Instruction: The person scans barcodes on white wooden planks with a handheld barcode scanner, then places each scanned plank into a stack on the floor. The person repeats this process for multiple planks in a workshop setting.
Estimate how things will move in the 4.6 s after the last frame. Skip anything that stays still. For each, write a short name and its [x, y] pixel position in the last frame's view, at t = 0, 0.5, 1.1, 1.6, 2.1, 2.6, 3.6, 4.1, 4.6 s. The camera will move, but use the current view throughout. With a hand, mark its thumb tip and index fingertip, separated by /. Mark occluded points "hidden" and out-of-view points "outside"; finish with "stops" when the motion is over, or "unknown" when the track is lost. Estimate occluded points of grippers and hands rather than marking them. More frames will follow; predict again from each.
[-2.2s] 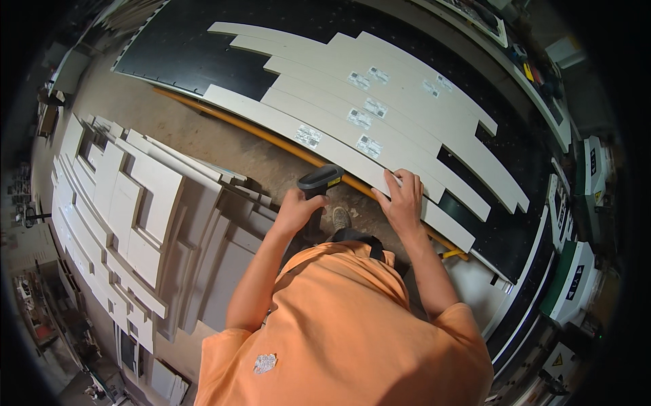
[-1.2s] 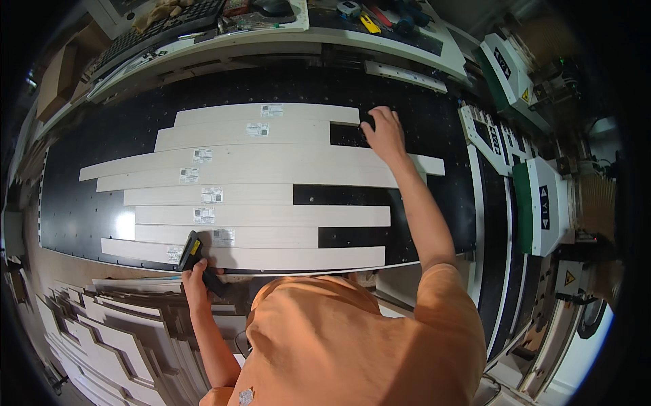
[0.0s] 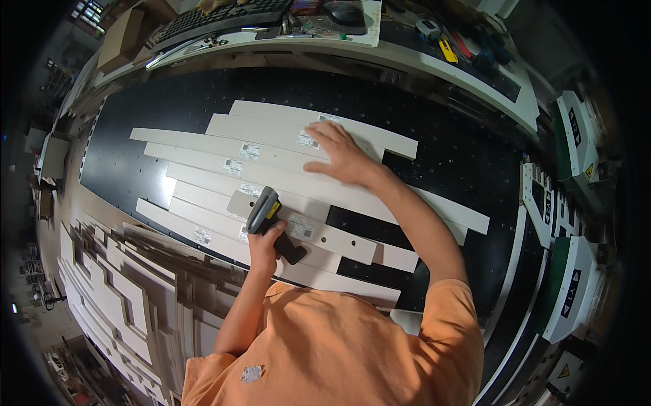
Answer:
black handheld barcode scanner: [265, 212] [243, 218] [238, 212] [215, 244] [186, 345] outside outside outside outside
short white plank with drilled holes: [301, 227] [292, 231] [288, 231] [267, 250] [198, 340] outside outside stops
medium white labelled plank: [325, 120] [419, 118] [487, 123] hidden hidden hidden hidden hidden hidden
left hand: [280, 224]/[278, 216] [254, 228]/[255, 222] [248, 224]/[252, 220] [227, 258]/[228, 244] [202, 355]/[196, 337] outside outside outside outside
right hand: [309, 166]/[311, 129] [435, 131]/[441, 119] [473, 132]/[476, 130] [483, 128]/[483, 129] [361, 179]/[355, 162] [244, 404]/[248, 400] outside outside outside

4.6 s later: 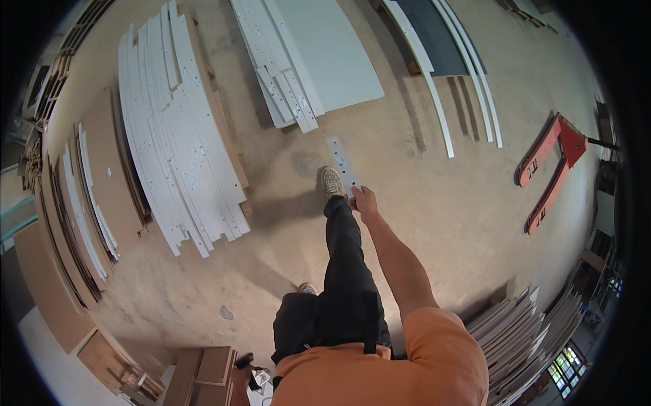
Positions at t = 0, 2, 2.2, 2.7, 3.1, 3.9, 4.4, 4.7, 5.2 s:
black handheld barcode scanner: [244, 360] [261, 350] [259, 348] [263, 355] [270, 347] [269, 336] [361, 401] outside outside
short white plank with drilled holes: [343, 168] [327, 127] [326, 124] [319, 116] [310, 101] [272, 191] hidden hidden hidden
left hand: [253, 364]/[248, 366] [269, 357]/[269, 363] [268, 358]/[267, 360] [273, 360]/[273, 371] [276, 354]/[277, 363] [269, 351]/[259, 338] outside/[348, 397] outside outside
right hand: [353, 187]/[349, 190] [343, 158]/[340, 161] [344, 156]/[340, 159] [335, 141]/[335, 140] [320, 131]/[324, 125] [331, 352]/[330, 343] outside outside outside

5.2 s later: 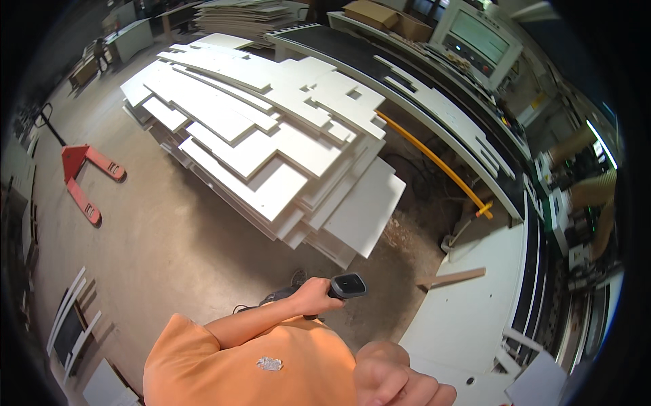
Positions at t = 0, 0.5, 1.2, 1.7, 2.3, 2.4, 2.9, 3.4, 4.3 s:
black handheld barcode scanner: [347, 286] [300, 225] [354, 196] [456, 192] [465, 166] [458, 159] [441, 136] [435, 129] [444, 126]
white plank with barcode label: hidden hidden [351, 114] [452, 173] [461, 156] [457, 152] [448, 143] [443, 139] [450, 141]
left hand: [341, 303]/[334, 295] [313, 237]/[307, 238] [366, 215]/[359, 203] [459, 207]/[452, 199] [468, 177]/[461, 175] [461, 170]/[456, 169] [447, 144]/[444, 147] [440, 134]/[437, 138] [449, 131]/[445, 136]
right hand: outside [265, 97]/[278, 78] [409, 150]/[404, 137] [477, 209]/[479, 192] [482, 192]/[486, 177] [480, 186]/[482, 173] [467, 165]/[468, 156] [461, 160]/[461, 150] [461, 160]/[461, 150]

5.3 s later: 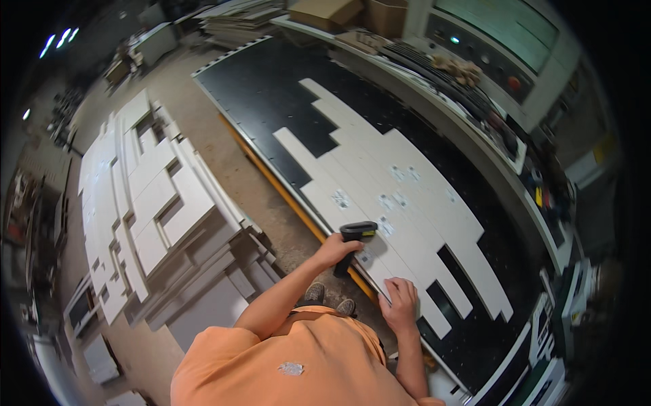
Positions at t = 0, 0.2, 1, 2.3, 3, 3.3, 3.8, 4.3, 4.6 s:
black handheld barcode scanner: [358, 231] [352, 230] [380, 215] [443, 175] [441, 168] [442, 172] stops
yellow air blow gun: [421, 358] [421, 358] [438, 390] [404, 345] outside [442, 385] [406, 347] [441, 368] [447, 395]
left hand: [361, 245]/[360, 246] [356, 243]/[354, 245] [383, 224]/[376, 233] [445, 182]/[438, 187] [443, 176]/[440, 182] [442, 178]/[436, 182] [446, 186]/[436, 191] [444, 184]/[433, 188] [442, 182]/[431, 186]
right hand: [382, 298]/[387, 284] [371, 338]/[374, 334] [437, 386]/[433, 380] [390, 357]/[378, 351] outside [436, 395]/[426, 379] [402, 363]/[390, 356] [434, 378]/[423, 373] [449, 391]/[443, 387]

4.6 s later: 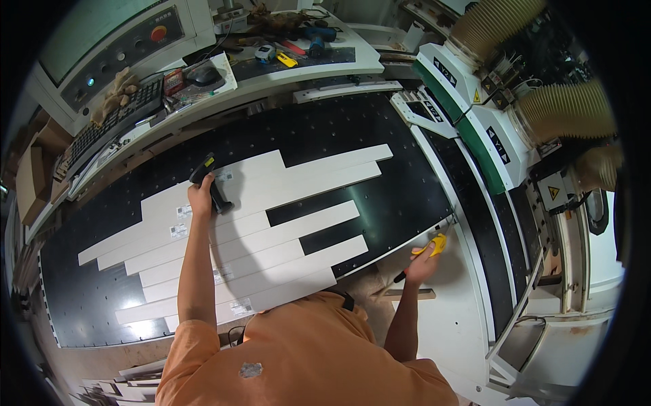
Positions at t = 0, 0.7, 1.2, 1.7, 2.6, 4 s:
black handheld barcode scanner: [203, 168] [201, 219] [202, 218] [222, 215] [195, 261] [196, 357]
medium white labelled plank: [346, 91] [346, 91] [308, 115] [251, 212] [254, 244] [236, 332]
wider white labelled plank: [217, 179] [217, 179] [217, 179] [217, 179] [329, 104] hidden
yellow air blow gun: [435, 246] hidden hidden hidden hidden [366, 284]
left hand: [210, 174]/[211, 185] [211, 224]/[216, 227] [215, 222]/[219, 228] [242, 219]/[242, 222] [206, 264]/[211, 264] [219, 357]/[207, 347]
right hand: [432, 244]/[425, 246] [389, 148]/[389, 140] [318, 123]/[306, 113] [267, 220]/[251, 214] [331, 127]/[341, 112] [313, 150]/[306, 137]

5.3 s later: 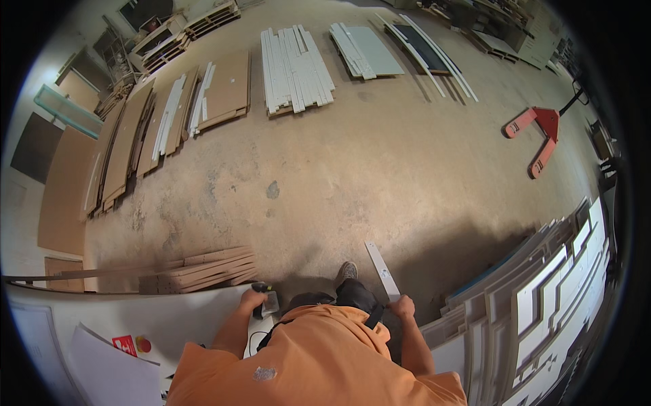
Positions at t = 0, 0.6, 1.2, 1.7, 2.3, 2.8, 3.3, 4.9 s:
black handheld barcode scanner: [261, 288] [243, 244] [240, 190] [236, 181] [230, 168] [224, 174] [287, 117] [462, 363]
medium white labelled plank: [382, 271] [328, 147] [301, 80] [291, 61] [295, 76] [294, 81] hidden hidden
left hand: [267, 298]/[259, 298] [249, 249]/[246, 253] [244, 191]/[241, 197] [257, 163]/[254, 171] [244, 165]/[242, 172] [226, 176]/[219, 184] [283, 124]/[281, 124] [455, 358]/[458, 349]
right hand: [386, 304]/[398, 302] [348, 185]/[357, 188] [315, 117]/[325, 116] [298, 90]/[306, 89] [301, 111]/[306, 111] [315, 143]/[322, 147] [323, 203]/[329, 209] [537, 347]/[543, 359]

